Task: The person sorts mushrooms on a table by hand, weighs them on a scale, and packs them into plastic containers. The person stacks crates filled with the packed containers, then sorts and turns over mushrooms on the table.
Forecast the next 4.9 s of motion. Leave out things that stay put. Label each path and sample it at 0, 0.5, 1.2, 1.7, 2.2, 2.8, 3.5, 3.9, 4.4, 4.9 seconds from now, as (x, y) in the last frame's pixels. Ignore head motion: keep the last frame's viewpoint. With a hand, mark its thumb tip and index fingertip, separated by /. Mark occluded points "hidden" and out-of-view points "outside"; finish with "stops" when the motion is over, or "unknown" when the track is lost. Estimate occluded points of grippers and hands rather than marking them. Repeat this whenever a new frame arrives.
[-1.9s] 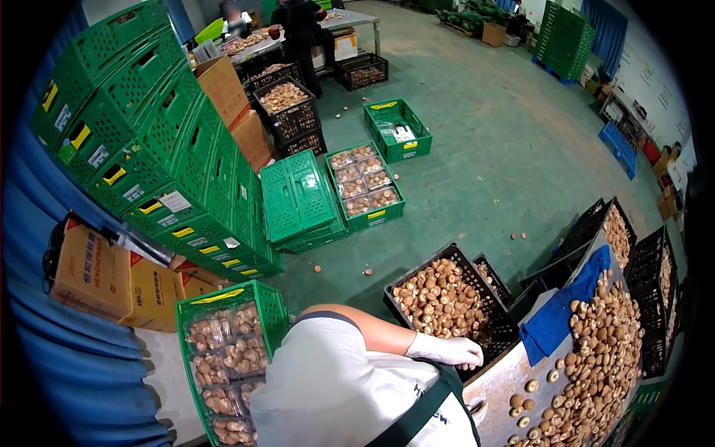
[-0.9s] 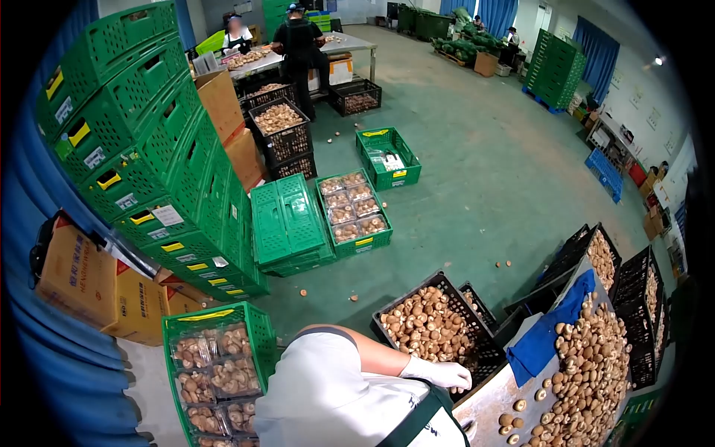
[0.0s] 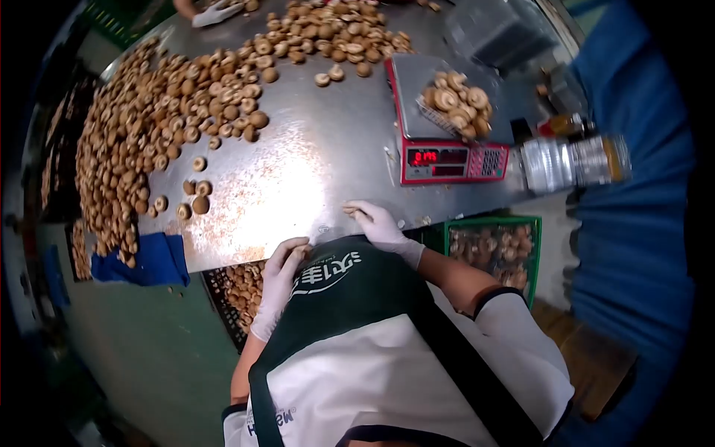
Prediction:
clear plastic box of mushrooms: (456, 105) (456, 105) (463, 112) (455, 110) (455, 110) (510, 340) (454, 359) (455, 353) (454, 346) (406, 383)
green crate of packed mushroom boxes: (492, 255) (492, 255) (492, 255) (492, 255) (492, 255) (492, 255) (492, 255) (447, 257) (457, 250) (438, 293)
left hand: (298, 251)/(306, 243) (376, 157)/(380, 152) (429, 114)/(427, 113) (391, 136)/(395, 140) (435, 69)/(426, 52) (455, 248)/(470, 230) (495, 231)/(501, 217) (505, 232)/(500, 213) (507, 231)/(498, 225) (507, 301)/(496, 298)
right hand: (355, 213)/(345, 206) (516, 146)/(520, 133) (495, 144)/(494, 138) (507, 158)/(508, 151) (472, 173)/(477, 165) (498, 350)/(507, 349) (467, 381)/(467, 385) (468, 381)/(465, 384) (472, 381)/(470, 381) (420, 412)/(411, 408)

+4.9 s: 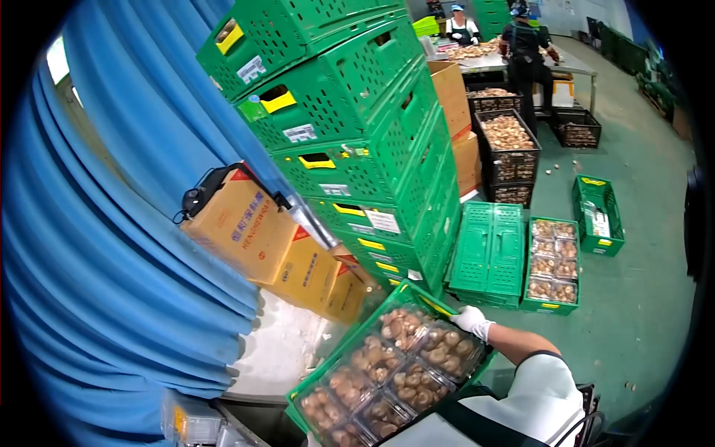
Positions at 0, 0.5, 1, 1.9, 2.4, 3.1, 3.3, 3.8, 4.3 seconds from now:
clear plastic box of mushrooms: (449, 351) (543, 357) (575, 373) (563, 293) (549, 265) (550, 270) stops
green crate of packed mushroom boxes: (389, 374) (478, 327) (538, 316) (561, 263) (550, 254) (542, 255) (544, 258) (553, 251) (557, 249)
left hand: (318, 406)/(329, 406) (389, 318)/(396, 327) (491, 255)/(487, 265) (557, 202)/(549, 205) (561, 201)/(555, 200) (556, 199)/(551, 199) (553, 200)/(556, 197) (532, 220)/(528, 210) (489, 281)/(480, 278)
right hand: (446, 320)/(454, 317) (568, 334)/(569, 338) (597, 370)/(592, 373) (579, 315)/(574, 314) (548, 293)/(544, 290) (549, 293)/(548, 295) (550, 294)/(548, 295) (549, 296)/(548, 301) (559, 293)/(551, 296)

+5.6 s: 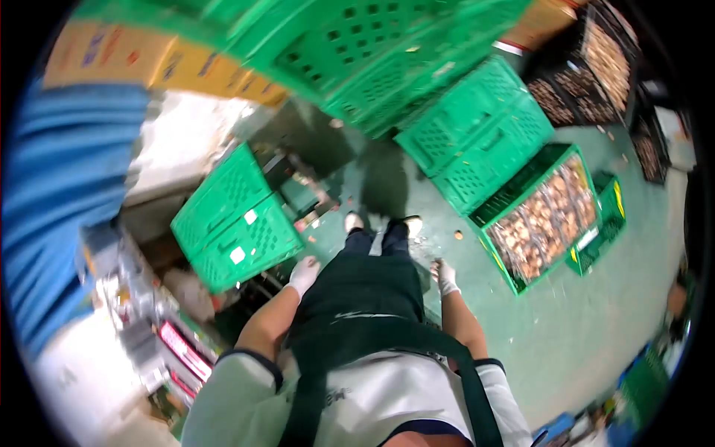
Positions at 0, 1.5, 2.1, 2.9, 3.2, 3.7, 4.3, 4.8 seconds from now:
empty collapsible green crate: (478, 134) (496, 123) (497, 121) (488, 121) (489, 122) (491, 116) (490, 110) (469, 128)
left hand: (318, 262)/(314, 258) (415, 158)/(423, 165) (429, 157)/(439, 159) (436, 177)/(436, 174) (434, 177)/(440, 178) (434, 168)/(445, 170) (433, 161)/(444, 159) unknown
right hand: (438, 257)/(433, 260) (467, 201)/(461, 196) (468, 199)/(460, 195) (459, 201)/(452, 198) (461, 193)/(452, 190) (467, 196)/(456, 190) (473, 183)/(484, 167) (431, 209)/(434, 192)

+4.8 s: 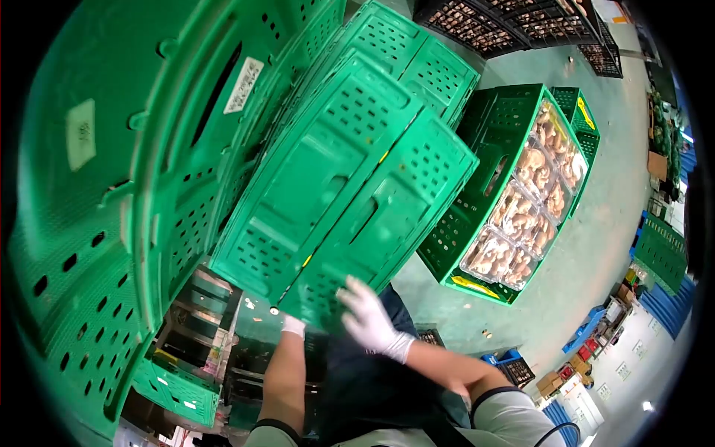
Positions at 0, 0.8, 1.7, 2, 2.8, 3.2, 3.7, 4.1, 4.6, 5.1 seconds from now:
empty collapsible green crate: (364, 169) (331, 247) (317, 439) (235, 440) (174, 424) (173, 439) (176, 434) (193, 438) outside outside
right hand: (351, 310)/(345, 286) (401, 148)/(391, 157) (489, 337)/(459, 324) (307, 403)/(304, 370) (154, 387)/(143, 367) (163, 434)/(155, 428) (178, 431)/(170, 426) (199, 437)/(188, 431) outside outside

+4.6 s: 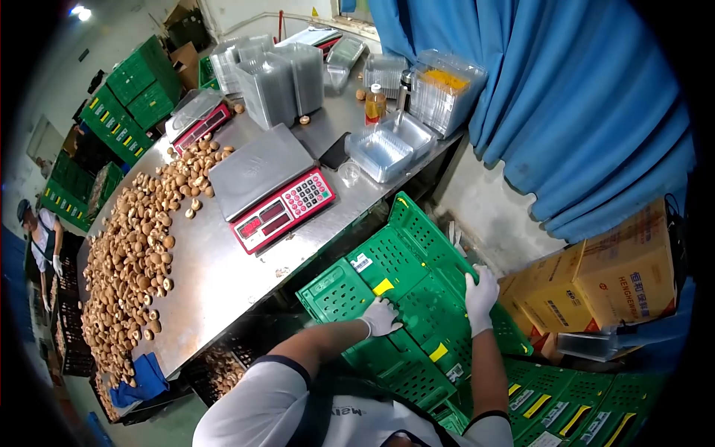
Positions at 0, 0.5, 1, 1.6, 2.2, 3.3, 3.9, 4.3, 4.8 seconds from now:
empty collapsible green crate: (411, 313) (399, 327) (398, 320) (380, 307) (380, 307) hidden hidden hidden hidden
heap of loose brown mushrooms: (128, 263) (128, 263) (128, 263) (128, 263) (128, 263) (128, 263) (143, 301) (146, 298) (147, 289)
left hand: (398, 326)/(392, 316) (352, 376)/(347, 366) (373, 319)/(372, 309) (308, 262)/(307, 237) (210, 341)/(204, 334) (100, 319)/(93, 319) (89, 335)/(94, 339) (94, 317)/(94, 317) (94, 291)/(95, 288)
right hand: (464, 279)/(471, 269) (462, 316)/(467, 304) (413, 351)/(425, 354) (510, 391)/(523, 387) (285, 264)/(281, 248) (119, 237)/(116, 235) (95, 258)/(96, 255) (99, 265)/(105, 259) (109, 263)/(114, 262)

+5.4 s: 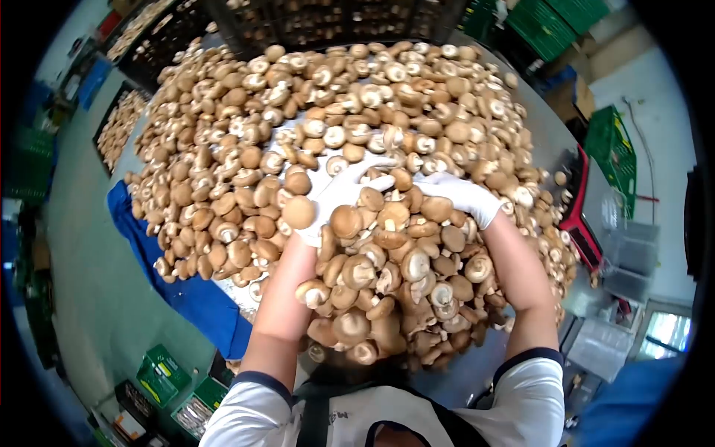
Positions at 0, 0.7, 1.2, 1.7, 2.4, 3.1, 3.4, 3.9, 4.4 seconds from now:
heap of loose brown mushrooms: (380, 212) (387, 242) (373, 250) (381, 282) (383, 299) stops
left hand: (384, 184)/(387, 163) (394, 179)/(390, 156) (239, 317)/(236, 301) (328, 373)/(301, 347) (336, 393)/(312, 375) (366, 424)/(370, 412) (371, 416)/(368, 408) (355, 416)/(356, 410) (284, 407)/(279, 401)
right hand: (414, 187)/(410, 189) (490, 151)/(497, 136) (487, 232)/(493, 209) (476, 320)/(482, 302) (435, 416)/(447, 407) (433, 410)/(426, 401) (390, 401)/(383, 393) (384, 430)/(379, 425) (376, 403)/(371, 397)

